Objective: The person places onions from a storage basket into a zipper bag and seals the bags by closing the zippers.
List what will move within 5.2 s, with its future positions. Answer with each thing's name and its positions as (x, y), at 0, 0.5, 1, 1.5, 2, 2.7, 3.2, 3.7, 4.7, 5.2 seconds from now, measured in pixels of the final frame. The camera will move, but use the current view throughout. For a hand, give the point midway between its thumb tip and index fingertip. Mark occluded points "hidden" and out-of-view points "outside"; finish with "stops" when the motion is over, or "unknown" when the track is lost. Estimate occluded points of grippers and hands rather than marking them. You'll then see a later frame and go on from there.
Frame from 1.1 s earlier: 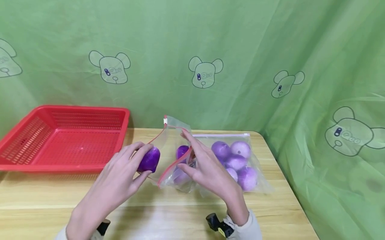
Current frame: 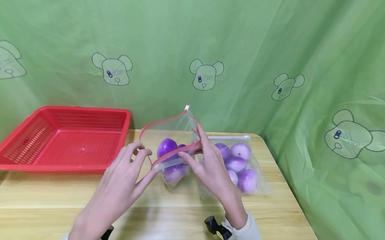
clear bag with red zipper: (172, 148) (174, 142) (173, 139) (171, 131) (160, 132) (148, 136) (145, 142) (146, 141) (149, 140) (151, 141)
dark purple onion: (167, 149) (173, 141) hidden hidden hidden hidden hidden hidden hidden hidden
left hand: (165, 162) (161, 153) (155, 139) (142, 115) (137, 120) (173, 148) (184, 158) (185, 157) (181, 153) (175, 150)
right hand: (198, 138) (204, 135) (218, 132) (225, 128) (210, 134) (185, 154) (184, 161) (187, 160) (193, 158) (196, 155)

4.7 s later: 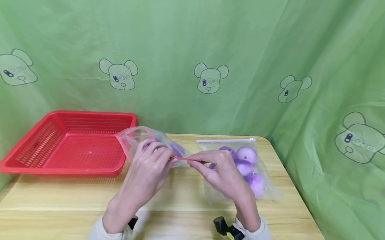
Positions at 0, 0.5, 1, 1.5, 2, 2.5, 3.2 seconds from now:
clear bag with red zipper: (153, 144) (156, 145) (164, 147) (164, 149) (168, 148) (172, 147) (175, 148)
left hand: (185, 157) (180, 154) (174, 151) (164, 144) (156, 139) (149, 135) (139, 134)
right hand: (198, 162) (200, 159) (205, 158) (209, 154) (215, 149) (221, 146) (232, 139)

